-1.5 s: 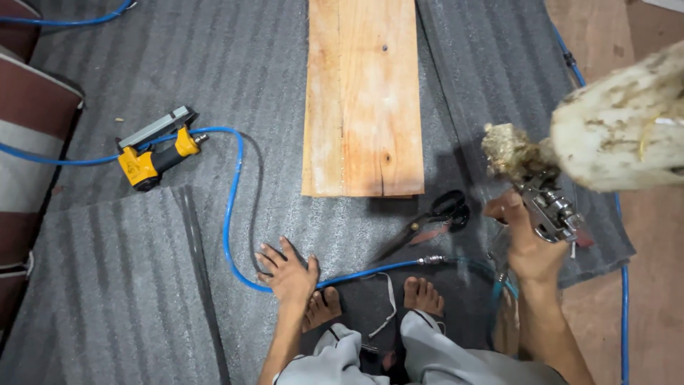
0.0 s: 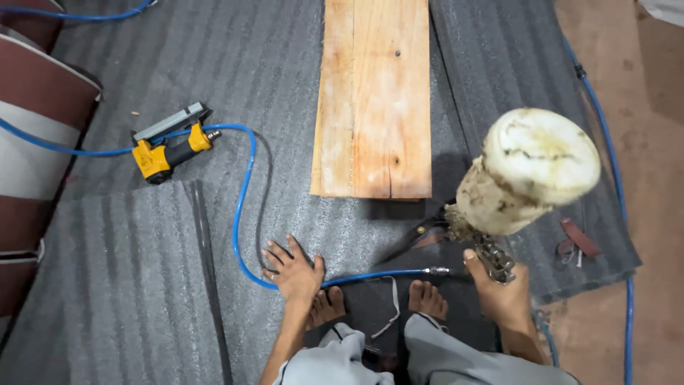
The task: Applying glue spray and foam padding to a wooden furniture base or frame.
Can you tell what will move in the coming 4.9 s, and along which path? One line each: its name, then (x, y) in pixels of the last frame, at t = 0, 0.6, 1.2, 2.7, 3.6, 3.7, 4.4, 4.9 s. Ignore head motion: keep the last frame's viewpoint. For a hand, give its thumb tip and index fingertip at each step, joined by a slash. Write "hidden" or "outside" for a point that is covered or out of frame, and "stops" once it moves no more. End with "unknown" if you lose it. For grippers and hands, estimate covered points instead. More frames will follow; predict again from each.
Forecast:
glue spray gun with white cup: (508, 198) (516, 191) (502, 201) (523, 95) (420, 15) (411, 14) outside outside
left hand: (318, 256)/(286, 236) (319, 260)/(288, 239) (319, 258)/(287, 238) (260, 133)/(232, 147) (252, 144)/(232, 167) stops
right hand: (469, 255)/(469, 263) (466, 250)/(465, 256) (451, 265)/(446, 270) (480, 148)/(477, 159) (405, 72)/(406, 77) (396, 72)/(398, 80) (378, 11)/(381, 21) outside

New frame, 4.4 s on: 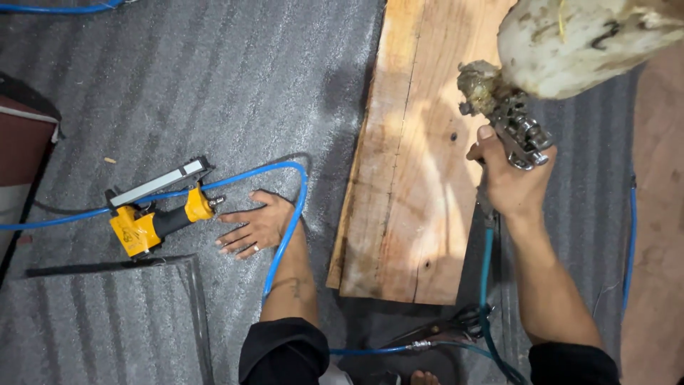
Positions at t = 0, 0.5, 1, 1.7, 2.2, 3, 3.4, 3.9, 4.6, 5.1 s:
glue spray gun with white cup: (540, 70) (564, 51) (595, 62) (635, 81) (664, 101) (676, 96) (666, 109) (647, 115) (611, 134) (620, 149)
left hand: (246, 194)/(215, 221) (246, 194)/(215, 221) (246, 194)/(216, 219) (243, 192)/(214, 215) (241, 189)/(210, 213) (238, 190)/(208, 214) (239, 189)/(209, 213) (237, 183)/(207, 208) stops
right hand: (482, 129)/(479, 140) (506, 105)/(503, 115) (529, 106)/(524, 120) (565, 118)/(561, 131) (591, 138)/(588, 151) (601, 128)/(598, 137) (590, 150)/(577, 170) (569, 154)/(557, 168) (530, 173)/(529, 173) (538, 196)/(536, 191)

